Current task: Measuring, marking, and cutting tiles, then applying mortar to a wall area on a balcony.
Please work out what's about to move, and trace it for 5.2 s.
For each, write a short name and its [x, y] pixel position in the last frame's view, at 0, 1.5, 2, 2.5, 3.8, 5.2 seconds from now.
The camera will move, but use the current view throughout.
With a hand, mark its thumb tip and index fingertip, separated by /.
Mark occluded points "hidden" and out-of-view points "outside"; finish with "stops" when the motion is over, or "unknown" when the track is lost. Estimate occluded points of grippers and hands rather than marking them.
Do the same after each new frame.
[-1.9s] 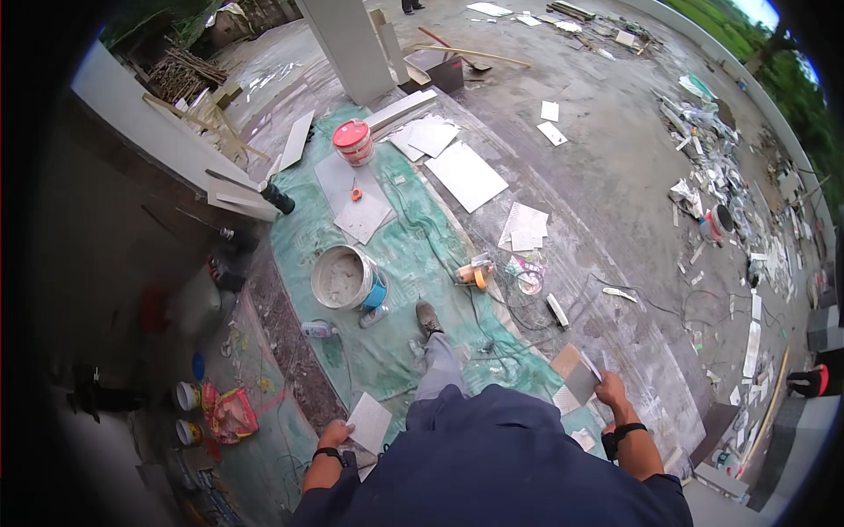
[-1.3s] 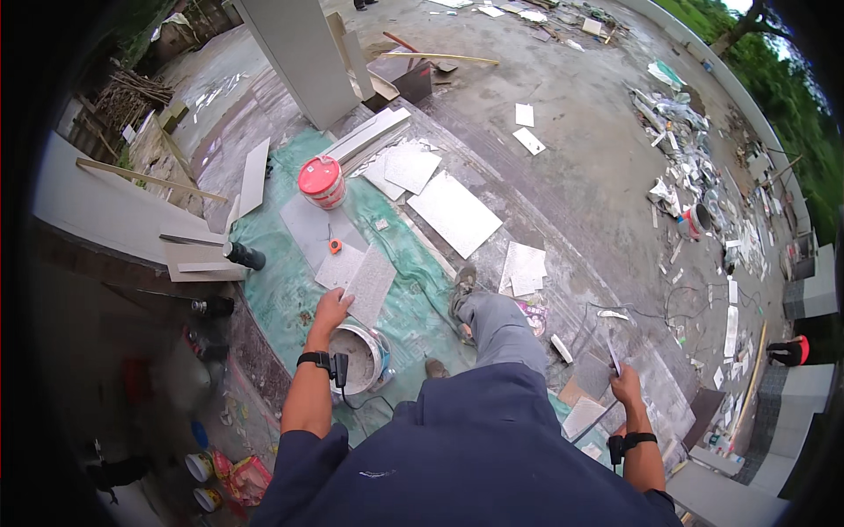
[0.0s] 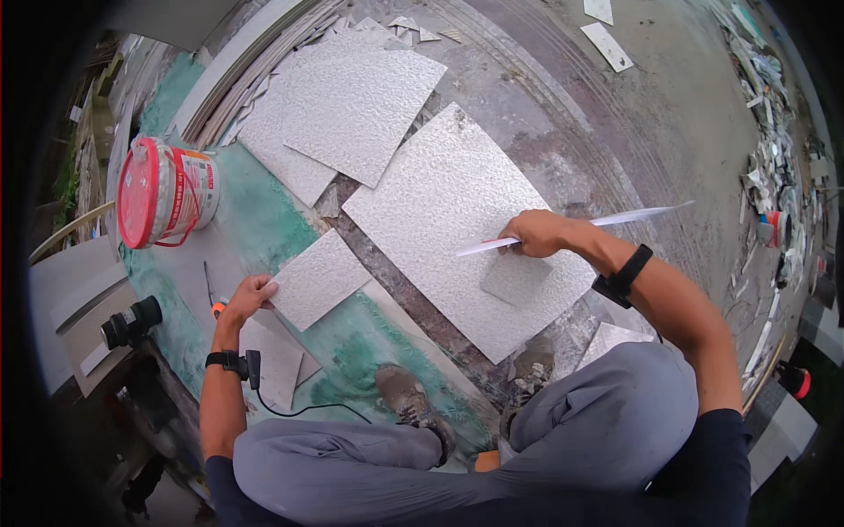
small square white tile: [516, 278] [503, 265] stops
rectangular white tile piece: [318, 279] hidden [329, 262] stops
measuring tape strip: [580, 224] hidden hidden [557, 158] [432, 245] [378, 148]
red and black marker pen: hidden hidden hidden hidden [532, 278] [614, 188]
left hand: [279, 285]/[282, 291] [702, 97]/[667, 60] unknown

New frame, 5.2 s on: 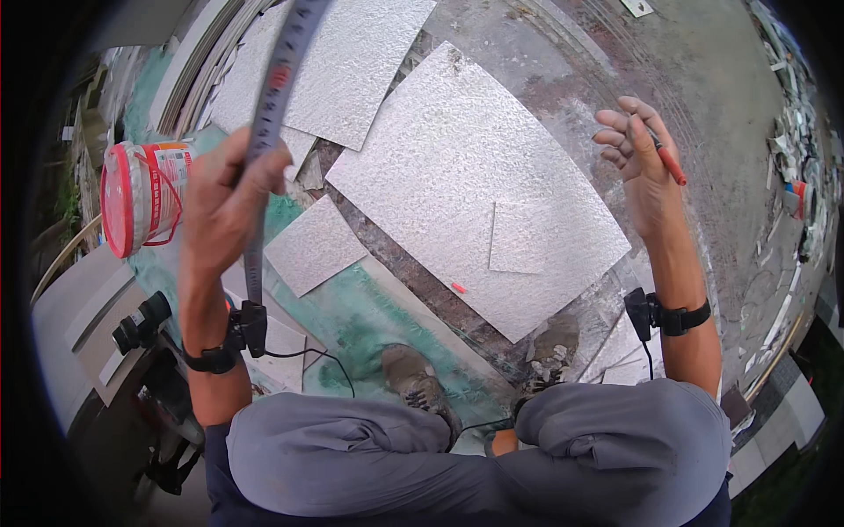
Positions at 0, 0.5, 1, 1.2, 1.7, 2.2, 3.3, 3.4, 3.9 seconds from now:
measuring tape strip: [265, 132] [210, 227] [197, 258] [238, 276] [296, 297] [307, 290] [322, 251] [322, 248] [330, 236]
red and black marker pen: [659, 149] [482, 318] [480, 298] [545, 246] [514, 270] [513, 260] [511, 250] [516, 251] [528, 253]
right hand: [621, 126]/[612, 114] [455, 344]/[445, 298] [448, 295]/[443, 259] [513, 236]/[524, 206] [485, 270]/[482, 262] [486, 252]/[494, 246] [518, 268]/[499, 232] [518, 269]/[501, 230] [523, 271]/[517, 235]

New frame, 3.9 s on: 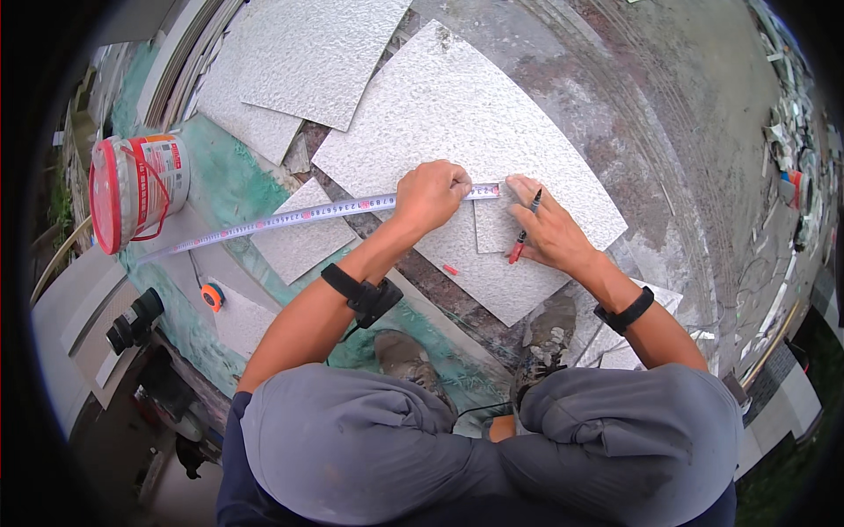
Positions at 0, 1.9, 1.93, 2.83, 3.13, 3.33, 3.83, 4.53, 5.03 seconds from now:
measuring tape strip: [316, 213] [315, 213] [315, 213] [317, 210] [317, 210] [317, 211] [316, 216] [322, 235] [327, 254]
red and black marker pen: [525, 229] [527, 220] [526, 220] [526, 221] [526, 220] [526, 220] [526, 227] [532, 247] [533, 262]
left hand: [467, 190]/[463, 187] [468, 187]/[463, 185] [468, 187]/[463, 186] [468, 184]/[464, 183] [467, 185]/[463, 184] [468, 186]/[464, 184] [467, 190]/[463, 189] [473, 206]/[469, 206] [476, 224]/[473, 223]
right hand: [520, 249]/[513, 209] [509, 207]/[511, 193] [508, 207]/[511, 193] [509, 205]/[510, 191] [508, 205]/[510, 192] [509, 206]/[510, 193] [510, 213]/[511, 200] [519, 236]/[517, 219] [522, 251]/[519, 234]

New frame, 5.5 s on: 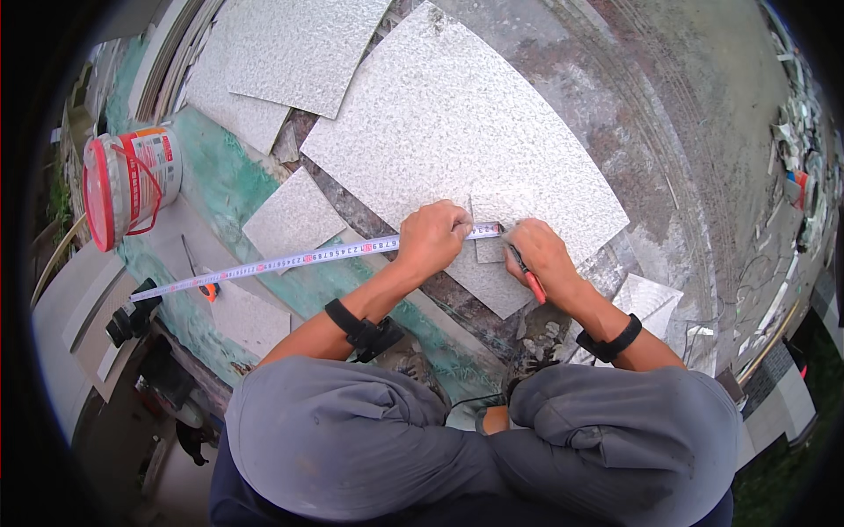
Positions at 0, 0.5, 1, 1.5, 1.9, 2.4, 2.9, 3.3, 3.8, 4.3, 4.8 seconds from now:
measuring tape strip: [311, 257] [313, 264] [315, 269] [318, 280] [319, 284] [319, 291] [320, 295] [321, 298] [322, 300] [324, 300] [308, 293]
red and black marker pen: [526, 271] [526, 276] [529, 284] [529, 293] [527, 299] [527, 304] [525, 305] [529, 305] [530, 308] [534, 310] [536, 302]
left hand: [468, 228]/[466, 226] [469, 236]/[466, 235] [470, 243]/[467, 243] [472, 254]/[471, 253] [473, 258]/[471, 260] [473, 265]/[471, 264] [473, 267]/[472, 266] [474, 268]/[473, 269] [475, 270]/[474, 270] [478, 273]/[476, 272] [388, 249]/[384, 253]
right hand: [514, 260]/[512, 243] [516, 263]/[516, 254] [517, 271]/[516, 262] [518, 280]/[516, 270] [517, 284]/[515, 277] [517, 291]/[517, 282] [516, 294]/[516, 284] [517, 296]/[517, 284] [519, 297]/[520, 288] [520, 297]/[522, 289] [514, 291]/[517, 278]

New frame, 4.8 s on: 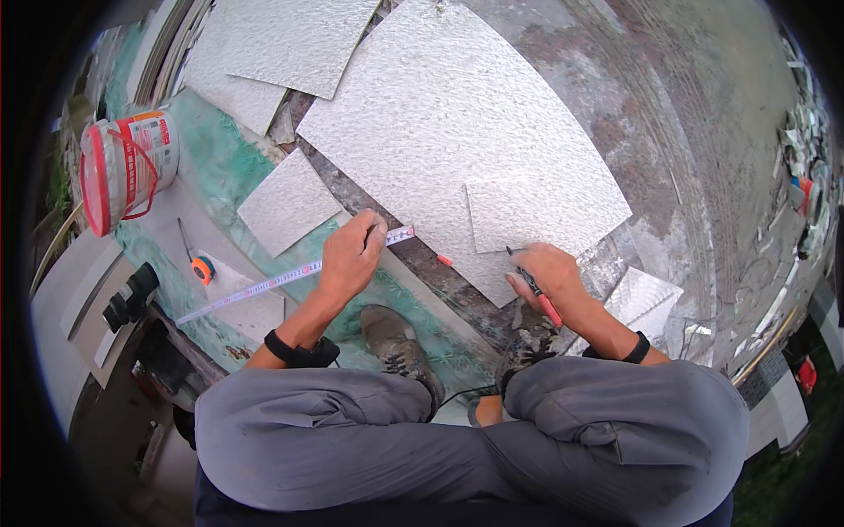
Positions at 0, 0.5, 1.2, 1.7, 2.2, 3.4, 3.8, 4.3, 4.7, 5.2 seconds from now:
small square white tile: [502, 215] [502, 215] [502, 215] [502, 215] [502, 215] [686, 295] [672, 284] [667, 276] [661, 281] [654, 280]
measuring tape strip: [301, 273] [683, 410] stops
red and black marker pen: [535, 289] [519, 293] [575, 301] [590, 307] [601, 148] hidden [550, 116] stops
small red marker cap: [444, 260] [470, 265] [508, 274] [539, 290] [555, 159] hidden [503, 139] stops
orange and grey electric tile saw: hidden hidden hidden hidden [611, 427] [571, 415] [580, 418] [700, 434] [731, 383] [725, 362]
left hand: [383, 228]/[379, 232] [436, 265]/[435, 257] [506, 283]/[502, 274] [544, 308]/[540, 301] [574, 187]/[563, 178] [692, 335]/[722, 346] [692, 310]/[702, 293] [687, 303]/[702, 289] [681, 298]/[695, 286] [678, 295]/[690, 282]
right hand: [513, 277]/[517, 263] [493, 289]/[494, 266] [561, 299]/[553, 295] [589, 309]/[578, 309] [643, 359]/[656, 337] [582, 433]/[578, 426] [580, 445]/[577, 435] [683, 449]/[690, 435] [710, 381]/[715, 375] [703, 362]/[708, 360]

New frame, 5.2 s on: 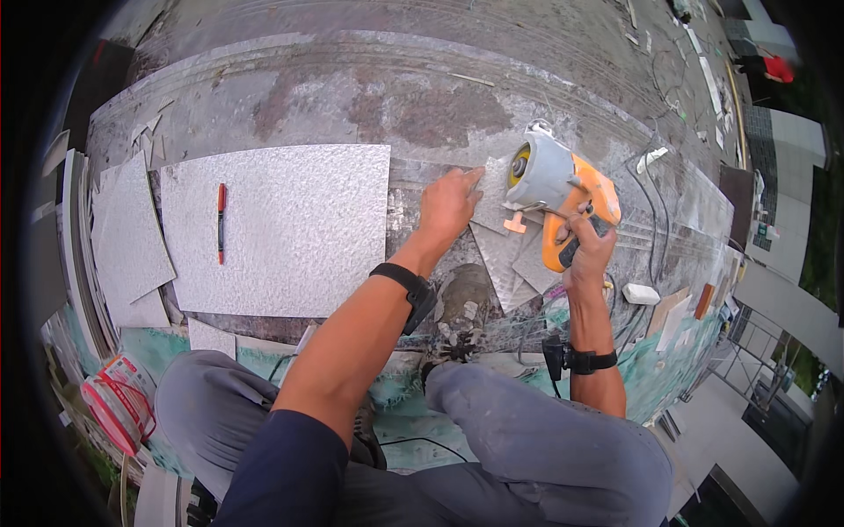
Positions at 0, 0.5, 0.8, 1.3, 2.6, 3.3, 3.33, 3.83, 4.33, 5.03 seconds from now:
orange and grey electric tile saw: [561, 192] [561, 195] [560, 194] [558, 197] [548, 203] [541, 207] [540, 207] [535, 218] [531, 223] [526, 232]
right hand: [574, 216]/[583, 207] [577, 217]/[585, 209] [577, 218]/[583, 208] [575, 218]/[581, 209] [568, 223]/[576, 213] [566, 227]/[572, 215] [566, 227]/[572, 216] [563, 238]/[568, 226] [559, 242]/[565, 230] [555, 254]/[561, 242]

